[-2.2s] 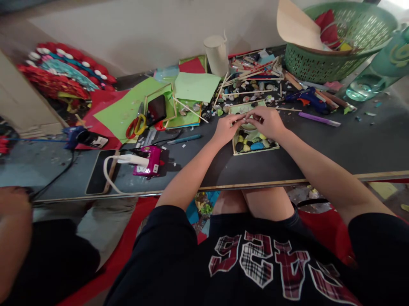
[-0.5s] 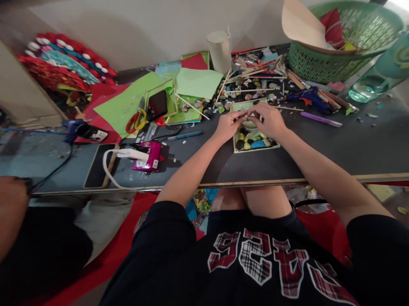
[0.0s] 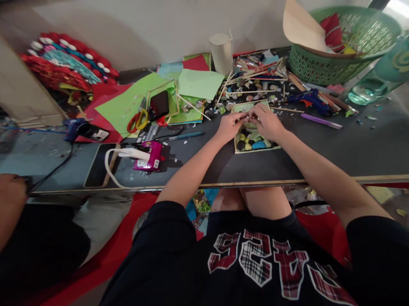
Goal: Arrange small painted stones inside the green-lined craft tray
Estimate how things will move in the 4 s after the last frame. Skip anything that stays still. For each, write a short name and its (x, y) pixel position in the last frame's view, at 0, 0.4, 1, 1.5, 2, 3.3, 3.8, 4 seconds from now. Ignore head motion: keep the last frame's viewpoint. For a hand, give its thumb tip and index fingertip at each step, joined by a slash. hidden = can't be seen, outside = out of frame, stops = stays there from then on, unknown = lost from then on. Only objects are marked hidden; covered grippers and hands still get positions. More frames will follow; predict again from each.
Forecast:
left hand: (247, 119)/(250, 116) (247, 118)/(250, 116) (248, 119)/(251, 116) (250, 117)/(251, 115) (250, 117)/(252, 113) (253, 137)/(254, 138) (255, 137)/(254, 139) (257, 137)/(255, 139)
right hand: (251, 119)/(249, 119) (251, 120)/(249, 118) (251, 120)/(248, 118) (251, 119)/(248, 117) (272, 103)/(270, 106) (260, 116)/(258, 116) (257, 122)/(254, 121) (257, 119)/(255, 120)

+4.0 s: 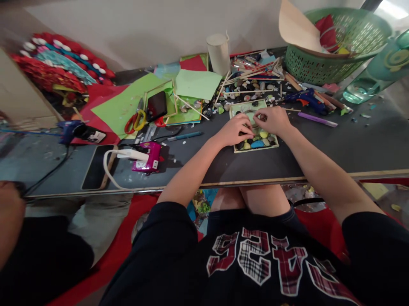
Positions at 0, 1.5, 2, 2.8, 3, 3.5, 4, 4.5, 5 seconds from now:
left hand: (256, 136)/(253, 138) (246, 120)/(248, 116) (249, 120)/(249, 104) (250, 118)/(252, 116) (249, 118)/(250, 118) (250, 120)/(250, 118) (251, 120)/(250, 121) (251, 123)/(250, 125) (251, 126)/(250, 127)
right hand: (255, 118)/(254, 119) (254, 123)/(252, 124) (252, 121)/(247, 118) (251, 122)/(250, 126) (252, 121)/(252, 126) (255, 120)/(250, 124) (255, 123)/(254, 128) (256, 126)/(262, 129) (259, 119)/(253, 123)

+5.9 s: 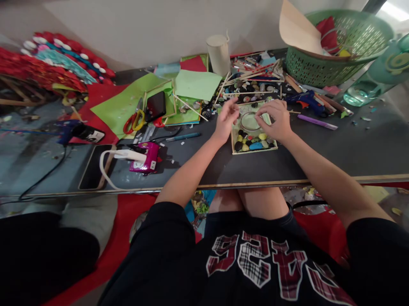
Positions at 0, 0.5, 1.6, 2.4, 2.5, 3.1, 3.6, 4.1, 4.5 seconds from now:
clear tape ring: (251, 121) (251, 121) (251, 121) (250, 117) (250, 117) (249, 115) (229, 101) hidden hidden
left hand: (236, 108)/(240, 103) (224, 109)/(227, 105) (235, 119)/(239, 112) (235, 118)/(238, 113) (234, 118)/(239, 113) (239, 121)/(242, 122) (230, 108)/(231, 109) (237, 103)/(238, 98) (240, 97)/(238, 95)
right hand: (254, 115)/(256, 118) (270, 102)/(266, 103) (259, 114)/(257, 115) (260, 124)/(253, 119) (258, 122)/(252, 116) (269, 102)/(279, 75) (267, 105)/(276, 83) (270, 108)/(268, 95) (267, 109)/(262, 101)

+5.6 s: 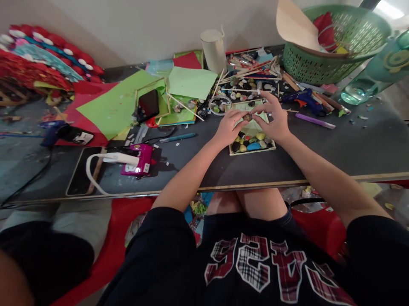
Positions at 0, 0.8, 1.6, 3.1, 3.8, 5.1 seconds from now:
left hand: (249, 122)/(251, 115) (247, 120)/(251, 114) (247, 119)/(250, 117) (251, 122)/(250, 123) stops
right hand: (252, 117)/(254, 94) (265, 106)/(268, 92) (271, 103)/(272, 91) (251, 124)/(248, 103) (251, 119)/(252, 99) (252, 120)/(254, 105)

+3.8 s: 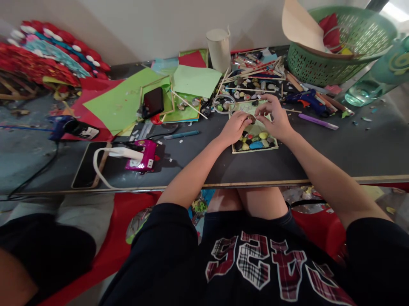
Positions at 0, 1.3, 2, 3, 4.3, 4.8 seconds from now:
right hand: (254, 118)/(256, 99) (255, 119)/(258, 104) (253, 122)/(259, 112) (256, 121)/(257, 116) (252, 122)/(253, 117) (253, 122)/(253, 119)

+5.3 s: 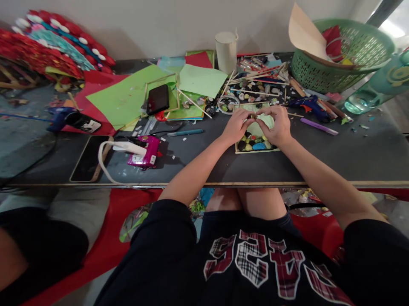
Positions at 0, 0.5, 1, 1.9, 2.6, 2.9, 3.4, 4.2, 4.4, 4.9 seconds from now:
small brownish pebble: (253, 116) (255, 117) (255, 117) (244, 110) (245, 110) (245, 111) (246, 111) (246, 112) stops
left hand: (254, 120)/(255, 118) (255, 122)/(253, 121) (254, 117)/(252, 125) (239, 107)/(245, 112) (242, 108)/(247, 114) (242, 108)/(248, 114) (241, 108)/(248, 115) (242, 108)/(247, 116) (242, 107)/(247, 116) (245, 108)/(250, 117)
right hand: (257, 122)/(263, 116) (258, 122)/(257, 118) (258, 123)/(258, 121) (279, 111)/(282, 95) (280, 108)/(283, 91) (278, 106)/(287, 88) (273, 114)/(275, 97) (282, 110)/(285, 95) (280, 109)/(285, 97) (280, 104)/(288, 93)

